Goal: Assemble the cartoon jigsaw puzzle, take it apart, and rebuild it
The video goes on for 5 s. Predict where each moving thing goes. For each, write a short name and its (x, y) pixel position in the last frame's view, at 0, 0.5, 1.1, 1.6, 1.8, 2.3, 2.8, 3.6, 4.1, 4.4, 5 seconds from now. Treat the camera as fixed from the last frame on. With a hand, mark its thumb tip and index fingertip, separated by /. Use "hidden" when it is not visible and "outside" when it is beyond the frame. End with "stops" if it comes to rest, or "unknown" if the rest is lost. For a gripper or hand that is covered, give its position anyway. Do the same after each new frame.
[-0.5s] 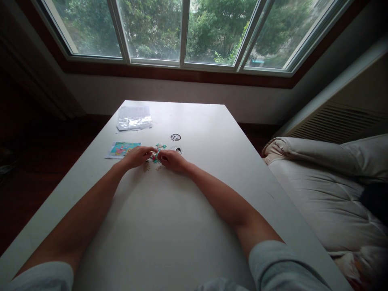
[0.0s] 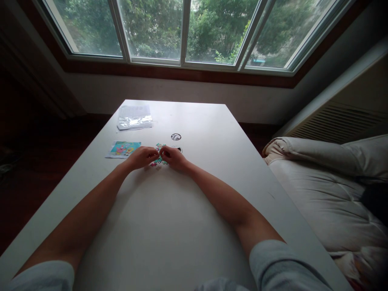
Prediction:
left hand: (159, 157)/(156, 160) (154, 157)/(148, 161) (146, 166)/(141, 166) (152, 155)/(151, 153) (158, 160)/(159, 148) (155, 155)/(159, 151) (154, 152)/(156, 151) (156, 152)/(150, 155) (153, 155)/(150, 157) (151, 166)/(153, 156) (152, 157)/(153, 157)
right hand: (163, 157)/(160, 156) (164, 157)/(160, 154) (167, 153)/(163, 153) (166, 155)/(165, 148) (164, 156)/(162, 151) (166, 154)/(160, 153) (166, 153)/(161, 153) (160, 160)/(160, 156) (163, 155)/(162, 151) (167, 150)/(165, 150) (166, 163)/(167, 158)

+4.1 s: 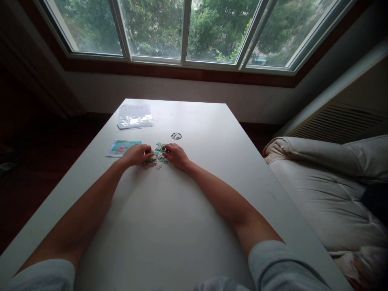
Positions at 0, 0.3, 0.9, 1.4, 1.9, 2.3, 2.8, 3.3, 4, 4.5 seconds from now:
left hand: (153, 155)/(150, 156) (151, 165)/(153, 155) (153, 156)/(154, 156) (152, 155)/(152, 154) (149, 151)/(149, 150) (148, 151)/(149, 150) (148, 151)/(149, 150) (151, 157)/(146, 156) (151, 157)/(149, 156) (154, 157)/(153, 159)
right hand: (164, 154)/(162, 150) (168, 149)/(165, 149) (167, 162)/(167, 158) (164, 155)/(164, 156) (159, 159)/(157, 152) (160, 156)/(159, 156) stops

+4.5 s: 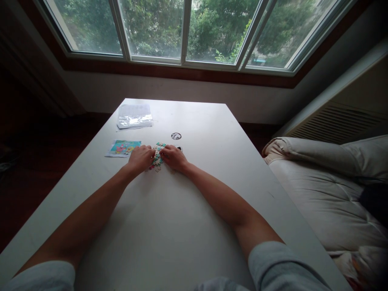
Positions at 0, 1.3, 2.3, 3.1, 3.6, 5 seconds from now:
left hand: (154, 157)/(153, 159) (149, 151)/(149, 152) (171, 173)/(177, 168) (156, 157)/(158, 148) (132, 146)/(135, 142) (136, 151)/(142, 150)
right hand: (162, 155)/(160, 155) (162, 152)/(161, 152) (174, 142)/(170, 141) (162, 150)/(158, 150) (169, 151)/(169, 154) (160, 162)/(163, 156)

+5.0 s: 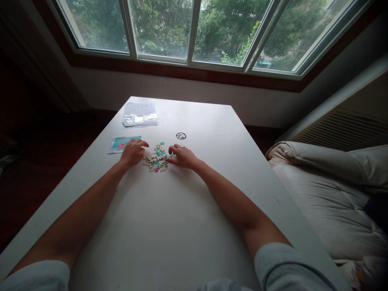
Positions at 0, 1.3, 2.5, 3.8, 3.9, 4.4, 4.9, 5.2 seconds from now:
pile of small jigsaw pieces: (158, 160) (160, 158) (159, 158) (162, 154) (162, 154) (161, 158) (157, 159) (157, 159)
left hand: (143, 149)/(149, 148) (152, 161)/(156, 158) (159, 156)/(156, 161) (162, 161)/(162, 157) (161, 160)/(160, 158) (155, 152)/(153, 154) (148, 148)/(150, 149) (149, 149)/(151, 149)
right hand: (166, 161)/(169, 155) (169, 154)/(166, 153) (165, 154)/(163, 150) (165, 144)/(158, 142) (163, 146)/(155, 143) (161, 151)/(159, 146) (162, 148)/(160, 148) (162, 150)/(162, 150)

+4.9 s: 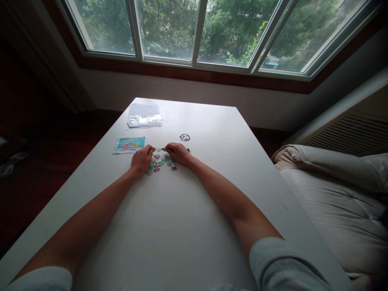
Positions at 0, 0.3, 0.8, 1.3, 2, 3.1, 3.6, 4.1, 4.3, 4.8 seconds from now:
pile of small jigsaw pieces: (161, 161) (161, 161) (161, 161) (158, 162) (160, 162) (157, 163) (156, 164) (153, 164) stops
left hand: (153, 150)/(154, 151) (154, 151)/(156, 151) (158, 159)/(157, 156) (155, 154)/(156, 154) (150, 170)/(155, 161) (150, 156)/(152, 155) (148, 154)/(152, 153) (146, 153)/(150, 150) (146, 154)/(149, 149) (149, 153)/(146, 148)
right hand: (167, 150)/(165, 151) (166, 152)/(167, 152) (169, 156)/(172, 153) (166, 161)/(164, 157) (171, 170)/(167, 154) (165, 156)/(162, 156) (161, 161)/(159, 154) (153, 174)/(153, 154) (152, 175)/(151, 155) (156, 166)/(156, 159)

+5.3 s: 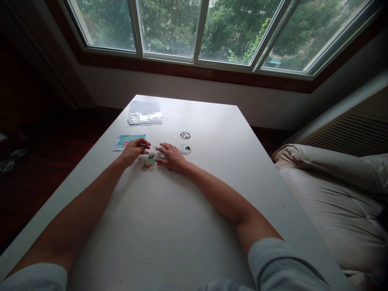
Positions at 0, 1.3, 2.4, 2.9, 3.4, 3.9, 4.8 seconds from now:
left hand: (149, 150)/(147, 147) (154, 155)/(151, 154) (155, 153)/(154, 152) (156, 153)/(155, 152) (157, 152)/(156, 151) (161, 151)/(158, 150) (154, 152)/(154, 150)
right hand: (156, 160)/(155, 149) (160, 160)/(156, 155) (160, 156)/(156, 157) (160, 157)/(155, 157) (160, 156)/(156, 157) (162, 152)/(160, 152) (163, 152)/(160, 151)

